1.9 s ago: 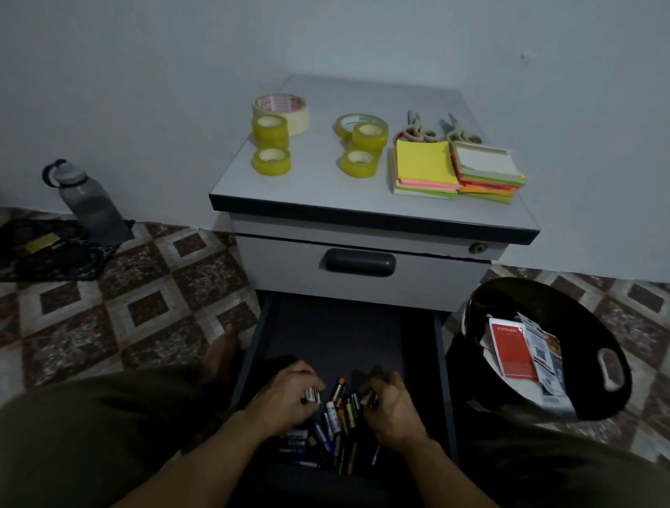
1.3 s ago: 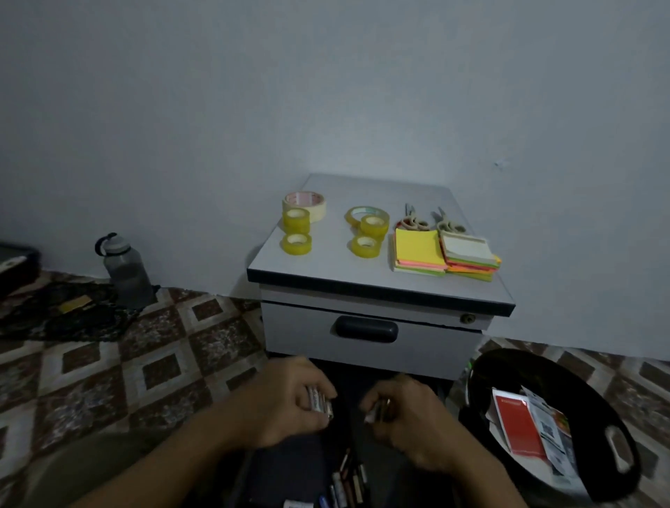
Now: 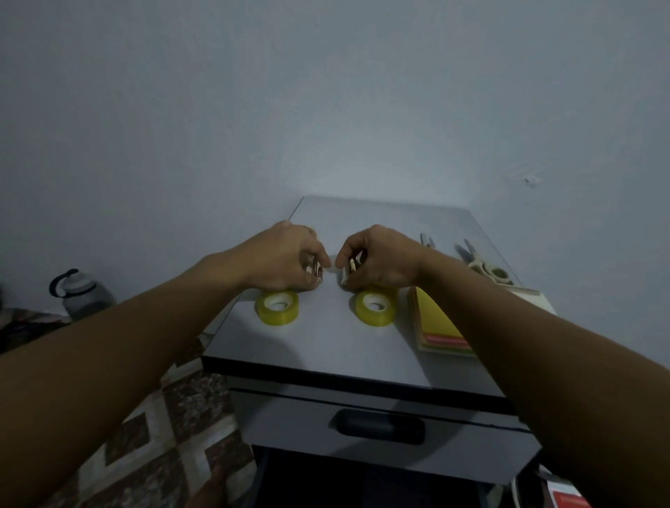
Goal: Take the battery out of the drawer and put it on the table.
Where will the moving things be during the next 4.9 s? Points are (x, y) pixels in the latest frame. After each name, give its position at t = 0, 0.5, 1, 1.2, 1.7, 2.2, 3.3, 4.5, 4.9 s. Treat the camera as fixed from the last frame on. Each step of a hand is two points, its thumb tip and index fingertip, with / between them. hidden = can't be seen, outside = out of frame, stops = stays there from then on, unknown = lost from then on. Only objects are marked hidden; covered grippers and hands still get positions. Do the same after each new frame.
bunch of white and black batteries: hidden hidden hidden hidden outside outside outside outside (303, 294)
bunch of black and gold batteries: hidden hidden hidden hidden outside outside outside outside (390, 297)
left hand: (321, 280)/(331, 264) (305, 254)/(313, 238) (296, 363)/(304, 352) (310, 490)/(318, 482) outside outside outside outside (308, 315)/(315, 285)
right hand: (344, 283)/(339, 268) (363, 248)/(356, 237) (408, 383)/(400, 380) outside/(395, 503) outside outside outside outside/(388, 496) (381, 322)/(374, 269)

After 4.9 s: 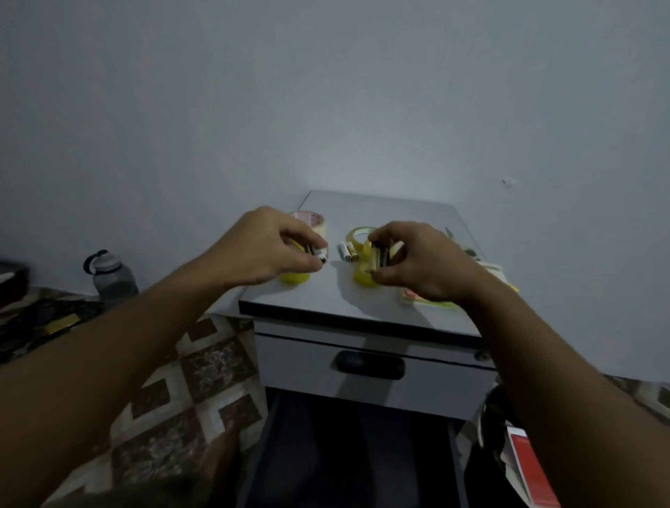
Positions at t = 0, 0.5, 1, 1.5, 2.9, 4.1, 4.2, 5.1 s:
bunch of black and gold batteries: (379, 258) (347, 242) (344, 252) stops
left hand: (321, 265)/(326, 246) (326, 260)/(333, 247) (327, 265)/(333, 250) (324, 239)/(324, 233) outside outside outside outside
right hand: (372, 274)/(368, 239) (345, 253)/(340, 225) (347, 255)/(342, 235) (363, 230)/(358, 217) outside/(345, 506) outside outside outside

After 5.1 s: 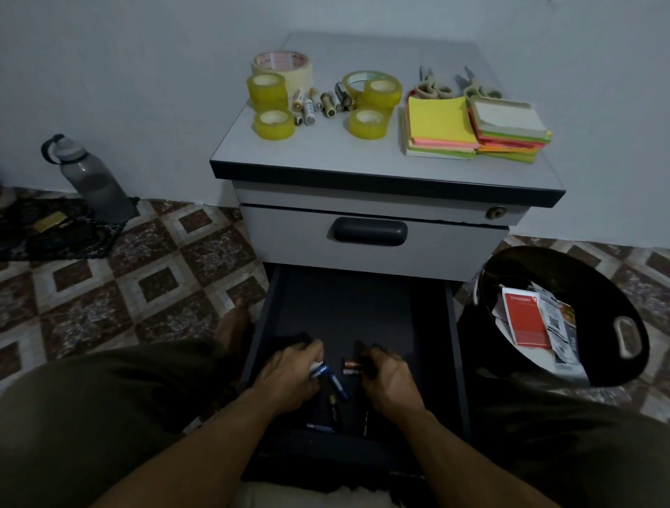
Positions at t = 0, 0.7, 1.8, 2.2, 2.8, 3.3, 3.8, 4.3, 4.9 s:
bunch of blue and white batteries: (318, 370) (313, 363) (319, 355) (308, 310) (297, 100) (306, 109) (309, 114) (319, 118) (319, 118)
bunch of orange and black batteries: (353, 368) (350, 368) (352, 351) (362, 310) (366, 52) (341, 65) (347, 63) (343, 59) (317, 89)
left hand: (316, 378)/(315, 365) (315, 368)/(314, 360) (321, 365)/(321, 354) (315, 322)/(308, 310) (300, 86)/(287, 61) (314, 94)/(306, 73) (323, 99)/(309, 75) (317, 83)/(300, 66) (280, 86)/(272, 75)
right hand: (364, 371)/(358, 357) (361, 374)/(360, 367) (357, 363)/(354, 359) (369, 329)/(368, 322) (373, 67)/(376, 64) (343, 60)/(353, 67) (351, 56)/(358, 65) (348, 50)/(354, 60) (325, 78)/(327, 74)

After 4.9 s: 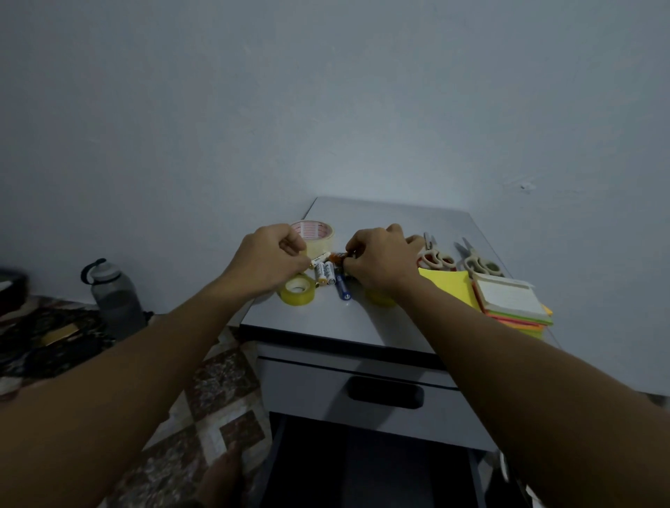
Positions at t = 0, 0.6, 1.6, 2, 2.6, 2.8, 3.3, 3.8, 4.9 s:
left hand: (310, 260)/(303, 251) (306, 266)/(301, 256) outside outside outside outside outside outside outside
right hand: (346, 252)/(348, 247) (349, 255)/(349, 250) outside outside outside outside outside outside outside

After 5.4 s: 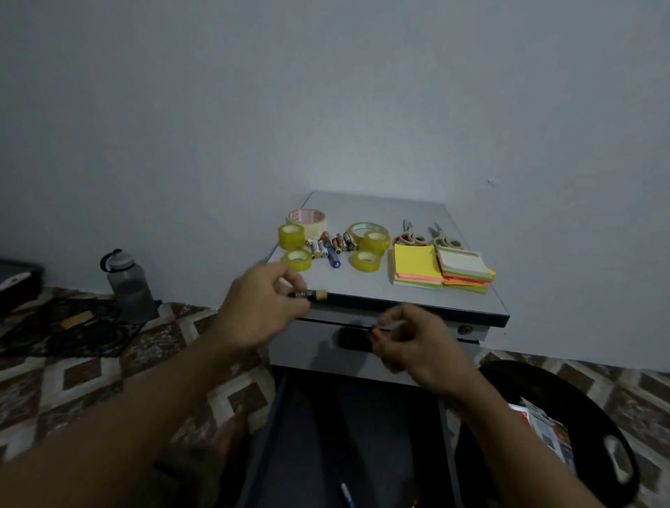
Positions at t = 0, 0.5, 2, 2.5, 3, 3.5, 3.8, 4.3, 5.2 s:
bunch of black and gold batteries: (310, 295) (316, 234) (310, 241) stops
bunch of copper-topped batteries: (378, 333) (363, 225) (331, 241) (336, 235) stops
left hand: (305, 306)/(304, 295) (316, 236)/(309, 232) (318, 242)/(308, 236) (305, 247)/(302, 244) (311, 246)/(307, 230) (328, 351)/(328, 336) (347, 481)/(350, 441) outside/(348, 475) outside/(334, 484)
right hand: (376, 343)/(381, 331) (366, 238)/(370, 227) (330, 233)/(335, 227) (340, 222)/(341, 225) (359, 229)/(357, 224) (386, 361)/(383, 356) (381, 485)/(375, 454) outside/(396, 475) outside/(373, 494)

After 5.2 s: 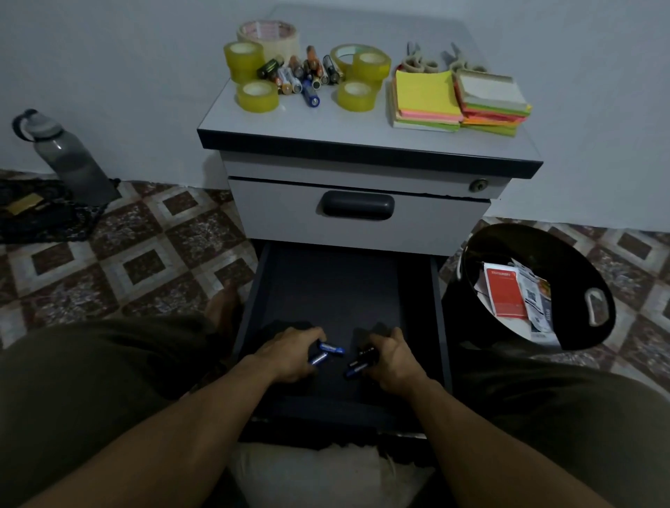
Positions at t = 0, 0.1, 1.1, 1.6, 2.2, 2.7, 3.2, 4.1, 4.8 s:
pair of blue batteries: (326, 353) (327, 352) (340, 341) (335, 345) (328, 342) (325, 343) (322, 328) (283, 90) (292, 47)
bunch of thin black batteries: (361, 360) (361, 359) (365, 348) (363, 347) (359, 344) (352, 342) (359, 328) (375, 89) (325, 19)
left hand: (316, 371)/(325, 343) (318, 368)/(324, 345) (347, 354)/(345, 337) (332, 356)/(334, 341) (326, 346)/(324, 342) (320, 349)/(322, 346) (318, 335)/(319, 332) (279, 112)/(271, 101) (288, 64)/(279, 61)
right hand: (366, 372)/(362, 349) (367, 372)/(364, 350) (364, 358)/(366, 344) (365, 356)/(367, 344) (368, 350)/(359, 345) (365, 347)/(354, 346) (356, 335)/(352, 333) (388, 123)/(382, 117) (337, 34)/(342, 35)

